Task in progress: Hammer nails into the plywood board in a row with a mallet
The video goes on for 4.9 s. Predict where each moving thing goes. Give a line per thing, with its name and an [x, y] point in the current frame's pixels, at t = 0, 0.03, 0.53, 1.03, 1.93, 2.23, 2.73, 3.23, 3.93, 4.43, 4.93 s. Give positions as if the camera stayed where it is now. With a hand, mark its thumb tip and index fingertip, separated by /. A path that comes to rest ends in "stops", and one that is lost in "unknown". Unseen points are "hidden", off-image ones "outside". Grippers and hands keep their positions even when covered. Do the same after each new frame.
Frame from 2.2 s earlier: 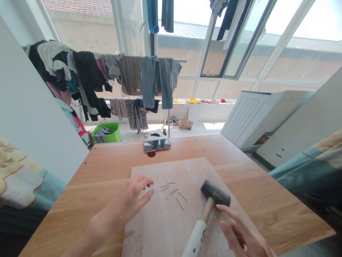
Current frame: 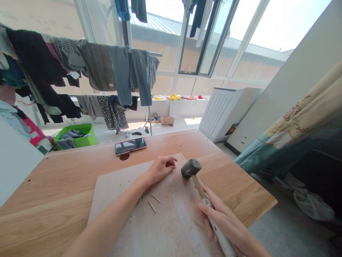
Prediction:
black-headed mallet with wooden handle: [199, 187] [198, 187] [189, 177] [189, 178] [198, 185] [198, 184] [198, 185] [188, 179] [180, 181] [188, 193] [190, 193]
steel nail: [157, 198] [157, 198] [157, 198] [157, 198] [163, 171] [165, 169] stops
left hand: [174, 167]/[178, 163] [174, 167]/[178, 163] [176, 168]/[179, 161] [176, 168]/[179, 162] [158, 177]/[166, 174] [162, 169]/[160, 175] [167, 170]/[171, 165] [167, 169]/[170, 164] [166, 170]/[172, 164] [167, 170]/[169, 162] [148, 206]/[151, 209]
right hand: [199, 199]/[194, 185] [198, 198]/[194, 185] [190, 186]/[188, 171] [190, 187]/[189, 173] [195, 191]/[192, 181] [196, 191]/[193, 181] [197, 191]/[193, 181] [188, 187]/[186, 173] [179, 189]/[178, 178] [189, 201]/[187, 191] [190, 202]/[187, 195]

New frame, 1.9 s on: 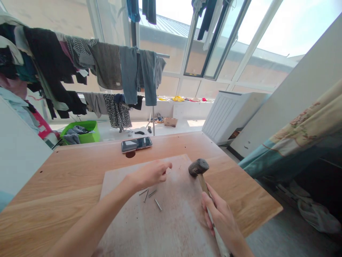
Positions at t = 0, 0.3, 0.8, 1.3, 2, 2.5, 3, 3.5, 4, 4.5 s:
black-headed mallet with wooden handle: [204, 186] [204, 185] [204, 186] [195, 179] [186, 181] [194, 193] [195, 193] [195, 193] [195, 194] [194, 190]
steel nail: [158, 205] [158, 205] [158, 205] [158, 205] [158, 205] [158, 205] [159, 207] [164, 170] stops
left hand: [164, 176]/[171, 173] [167, 169]/[165, 174] [172, 169]/[177, 165] [172, 169]/[175, 164] [171, 169]/[178, 164] [172, 169]/[174, 162] [154, 204]/[158, 206] [163, 173]/[169, 166] [162, 171]/[168, 167] [163, 170]/[167, 168]
right hand: [201, 191]/[197, 182] [202, 191]/[197, 182] [202, 192]/[198, 182] [195, 187]/[192, 174] [185, 189]/[184, 178] [194, 200]/[192, 191] [196, 202]/[192, 195] [195, 204]/[191, 194] [196, 201]/[192, 192] [194, 198]/[190, 189]

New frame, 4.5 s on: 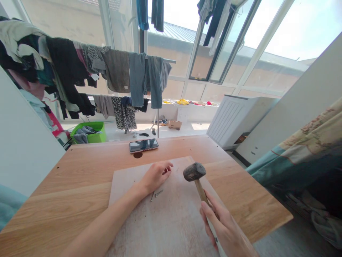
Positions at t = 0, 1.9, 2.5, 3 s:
black-headed mallet with wooden handle: [201, 191] hidden [194, 196] [191, 189]
left hand: [170, 171]/[174, 169] [162, 173]/[163, 180] [163, 173]/[166, 174] [161, 174]/[166, 168]

